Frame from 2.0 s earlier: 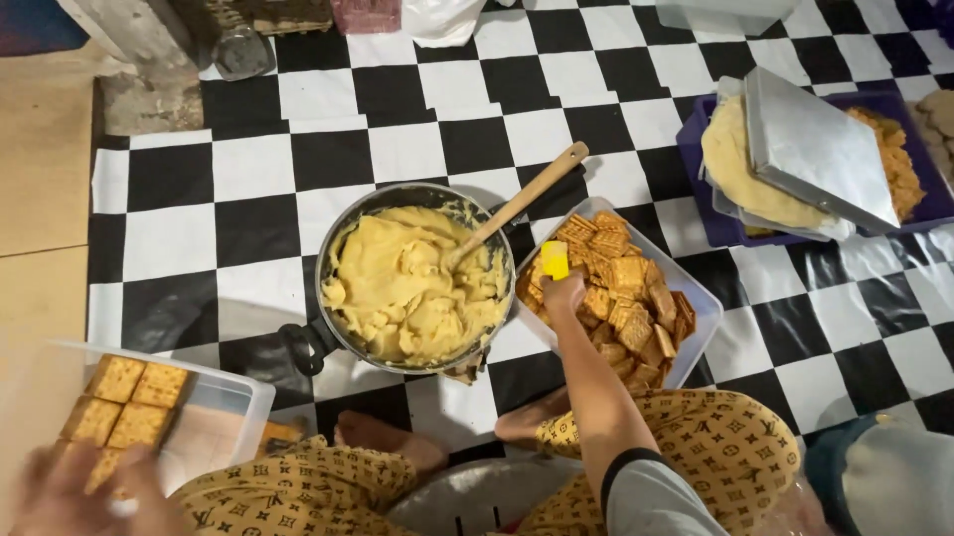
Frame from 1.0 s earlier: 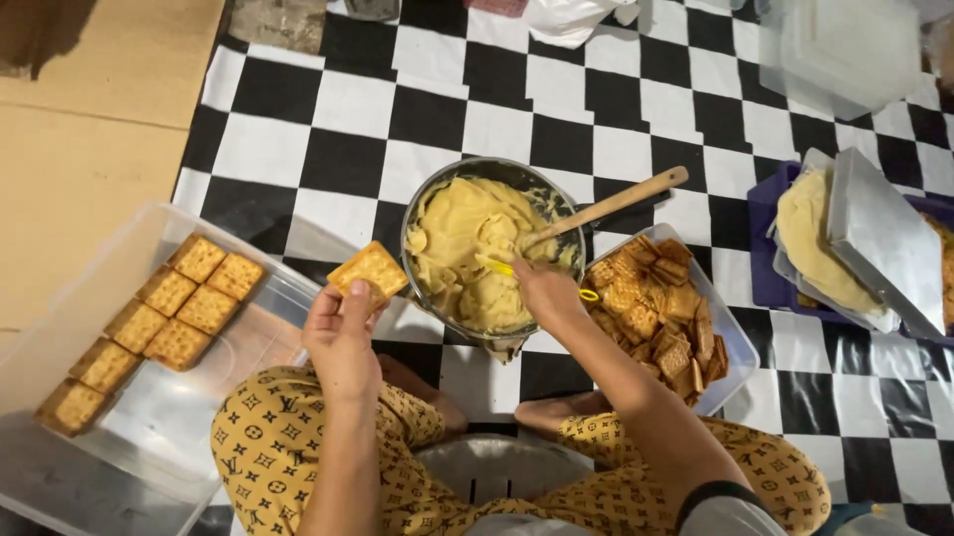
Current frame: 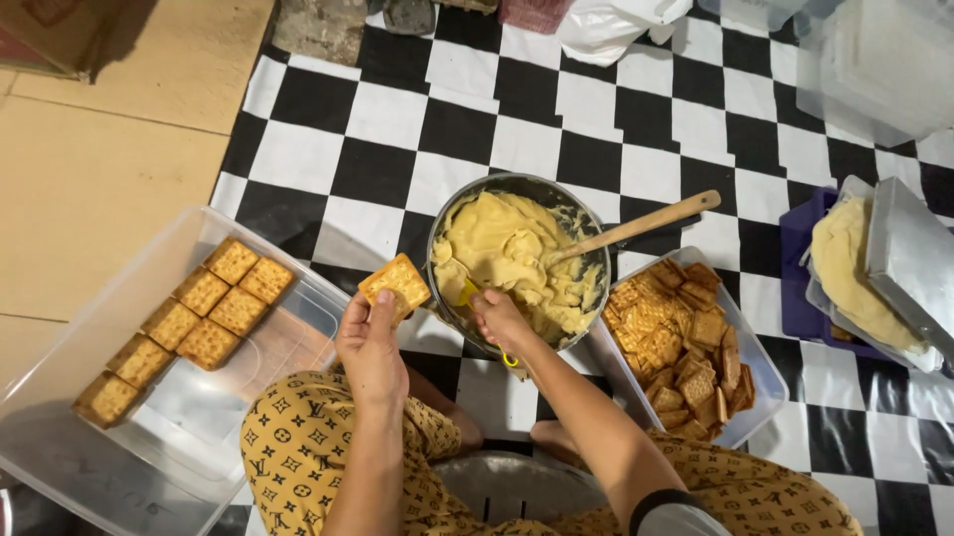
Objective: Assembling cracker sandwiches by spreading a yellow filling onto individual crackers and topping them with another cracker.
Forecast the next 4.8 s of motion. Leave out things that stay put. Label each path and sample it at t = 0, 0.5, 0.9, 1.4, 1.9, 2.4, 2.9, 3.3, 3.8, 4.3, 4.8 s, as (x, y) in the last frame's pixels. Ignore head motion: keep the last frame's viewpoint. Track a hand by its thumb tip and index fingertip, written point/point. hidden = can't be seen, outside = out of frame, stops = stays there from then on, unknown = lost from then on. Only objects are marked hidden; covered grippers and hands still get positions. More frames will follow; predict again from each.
yellow spatula: (474, 299) (514, 286) (504, 313) (546, 331) (546, 315) (534, 326) (543, 326) (548, 323) (541, 336) (556, 336) (556, 336)
square cracker: (395, 284) (438, 302) (475, 322) (484, 324) (473, 309) (472, 306) (494, 325) (498, 332) (476, 319) (485, 315) (496, 326)
left hand: (384, 291)/(380, 282) (421, 301)/(423, 290) (443, 310)/(456, 300) (450, 313)/(465, 303) (443, 303)/(455, 285) (443, 305)/(454, 286) (460, 320)/(476, 302) (463, 323)/(482, 308) (450, 316)/(465, 295) (447, 311)/(461, 304) (464, 320)/(480, 306)
right hand: (473, 294)/(473, 301) (513, 282)/(500, 286) (526, 333)/(513, 312) (572, 336)/(553, 321) (569, 338)/(557, 319) (545, 345)/(535, 320) (562, 329)/(548, 308) (556, 325)/(550, 311) (554, 341)/(544, 325) (610, 324)/(612, 326) (620, 306)/(623, 301)

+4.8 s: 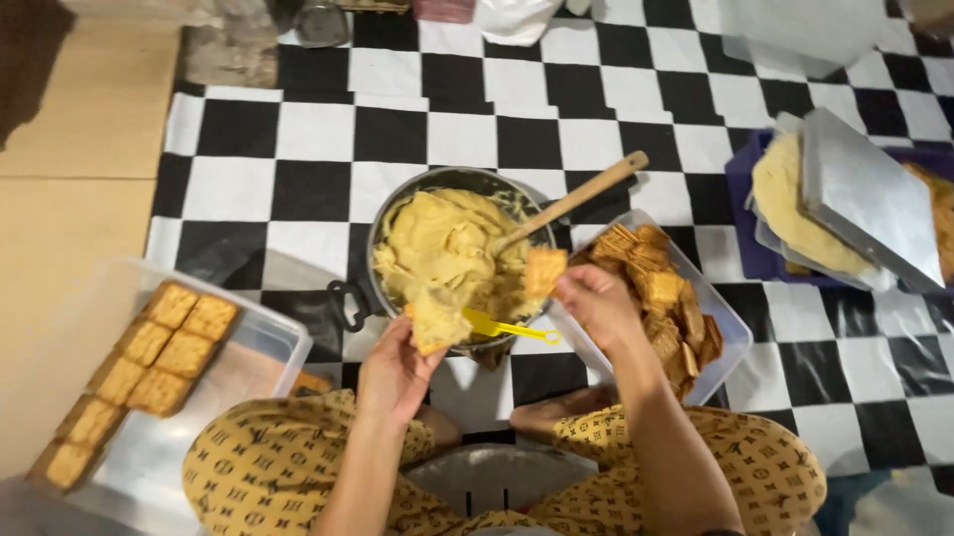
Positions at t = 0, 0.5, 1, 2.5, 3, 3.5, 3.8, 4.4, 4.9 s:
yellow spatula: (496, 326) hidden hidden hidden (484, 326) (487, 335) (489, 313) (462, 333) (468, 329)
square cracker: (435, 325) (444, 335) (438, 340) (445, 358) (423, 342) (418, 335) (409, 326) (418, 341) (424, 344)
square cracker: (544, 272) (445, 324) (449, 341) (443, 345) (422, 335) (416, 329) (416, 327) (423, 347) (428, 348)
left hand: (402, 325)/(416, 308) (429, 329)/(425, 308) (458, 362)/(430, 319) (450, 353)/(436, 333) (437, 334)/(419, 331) (423, 323)/(410, 325) (433, 325)/(413, 328) (433, 350)/(418, 321) (438, 349)/(423, 326)
right hand: (558, 284)/(563, 278) (464, 334)/(480, 314) (454, 368)/(465, 320) (452, 365)/(463, 331) (518, 332)/(516, 323) (509, 352)/(506, 342) (499, 332)/(502, 328) (469, 346)/(496, 354) (476, 341)/(498, 347)

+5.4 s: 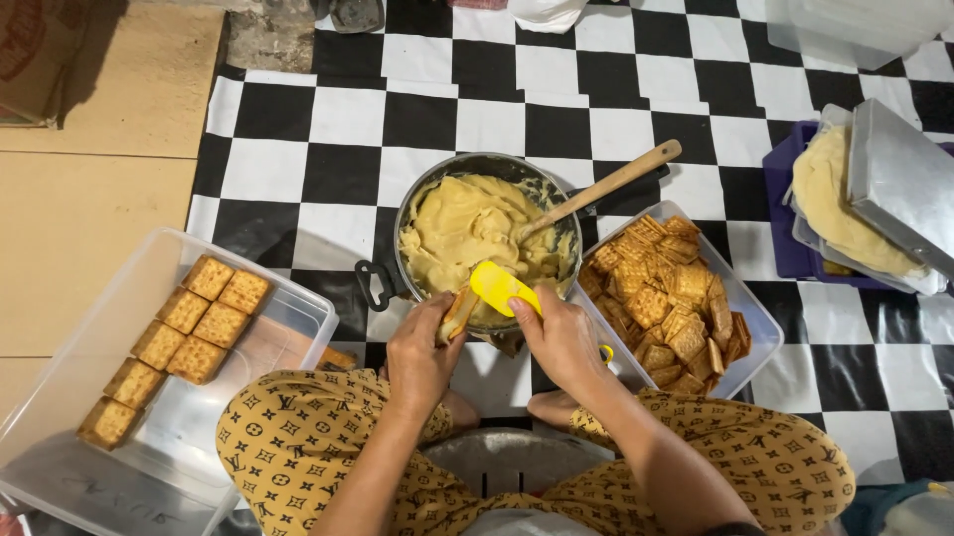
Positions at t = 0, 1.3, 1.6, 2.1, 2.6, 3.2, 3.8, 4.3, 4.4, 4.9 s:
yellow spatula: (507, 292) (505, 298) (545, 280) (514, 291) (507, 303) (561, 293) (502, 302) (512, 296) (528, 281) (556, 274)
square cracker: (456, 313) (456, 314) (438, 307) (456, 309) (456, 318) (423, 299) (451, 312) (462, 311) stops
square cracker: (462, 316) (461, 319) (441, 312) (462, 314) (461, 322) (427, 305) (455, 317) (468, 316) stops
left hand: (463, 328)/(452, 300) (469, 322)/(456, 297) (460, 311)/(437, 296) (472, 321)/(456, 299) (473, 328)/(460, 302) (452, 308)/(424, 294) (473, 322)/(459, 300) (482, 320)/(465, 299) (483, 319)/(466, 298) (478, 312)/(462, 298)
right hand: (513, 303)/(536, 313) (512, 308)/(532, 312) (548, 287)/(561, 293) (521, 301)/(540, 303) (510, 313)/(533, 317) (566, 304)/(576, 314) (509, 312)/(529, 318) (519, 305)/(541, 311) (532, 292)/(551, 298) (561, 285)/(578, 295)

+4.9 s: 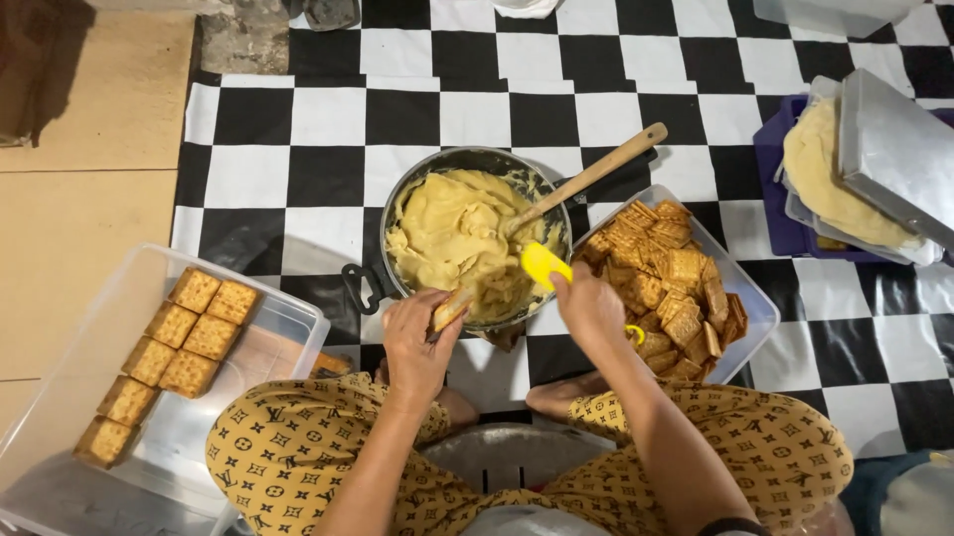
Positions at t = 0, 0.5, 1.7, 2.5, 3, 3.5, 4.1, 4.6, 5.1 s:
yellow spatula: (547, 268) (492, 308) (500, 305) (502, 302) (557, 273) (506, 297) (527, 279) (577, 287) (476, 315)
left hand: (468, 312)/(450, 298) (470, 318)/(455, 300) (469, 322)/(453, 300) (475, 322)/(463, 300) (450, 304)/(430, 291) (473, 318)/(457, 298) (477, 316)/(463, 299) (470, 314)/(444, 296) (467, 318)/(454, 305)
right hand: (552, 279)/(570, 288) (501, 314)/(525, 326) (506, 314)/(527, 322) (510, 310)/(534, 317) (563, 283)/(570, 302) (512, 306)/(535, 301) (527, 285)/(545, 291) (578, 290)/(593, 303) (485, 323)/(512, 323)

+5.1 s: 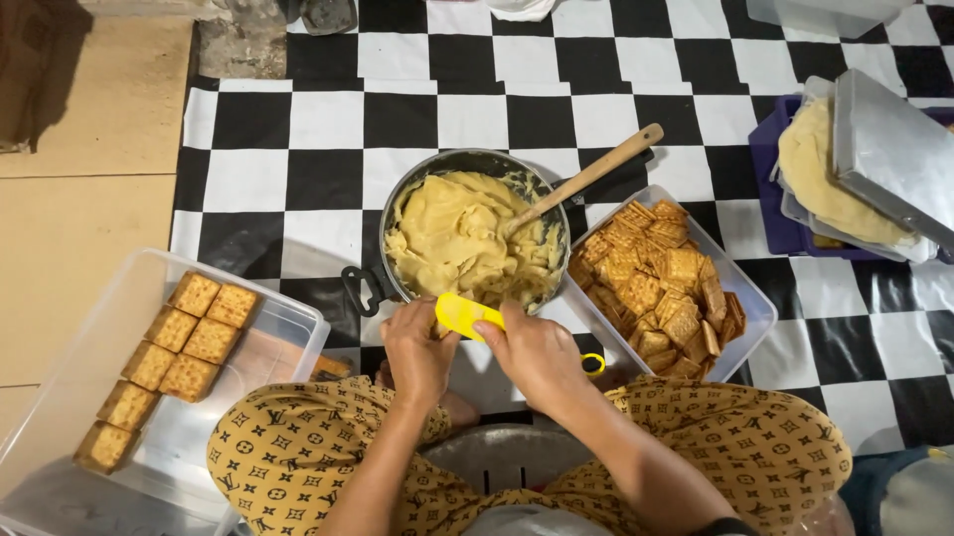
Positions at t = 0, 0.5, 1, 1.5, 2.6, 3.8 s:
yellow spatula: (473, 317) (501, 295) (500, 301) (525, 276) (493, 305) (498, 304)
square cracker: (438, 326) (452, 311) (457, 312) (464, 309) (448, 319) (453, 317)
square cracker: (443, 331) (457, 316) (461, 317) (468, 314) (451, 324) (457, 322)
right hand: (482, 326)/(510, 325) (509, 303)/(533, 315) (507, 309)/(531, 322) (526, 286)/(545, 292) (499, 312)/(524, 316) (504, 312)/(526, 320)

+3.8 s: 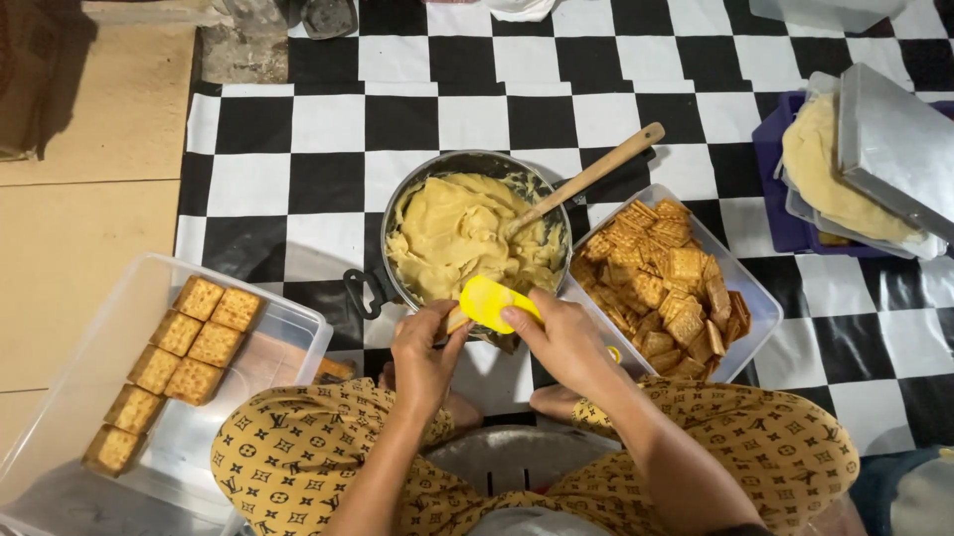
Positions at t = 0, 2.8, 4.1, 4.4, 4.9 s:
yellow spatula: (499, 305) (624, 270) (544, 267) (503, 298) (472, 279)
square cracker: (455, 319) hidden (158, 411) stops
square cracker: (459, 323) hidden (152, 405) stops
square cracker: hidden hidden (385, 288) (378, 281) (438, 302)
left hand: (472, 327)/(459, 308) (224, 311)/(193, 300) (380, 292)/(363, 278) (373, 286)/(359, 271) (408, 301)/(420, 291)
right hand: (506, 313)/(528, 320) (617, 296)/(634, 290) (551, 265)/(562, 271) (507, 295)/(511, 307) (475, 288)/(473, 293)

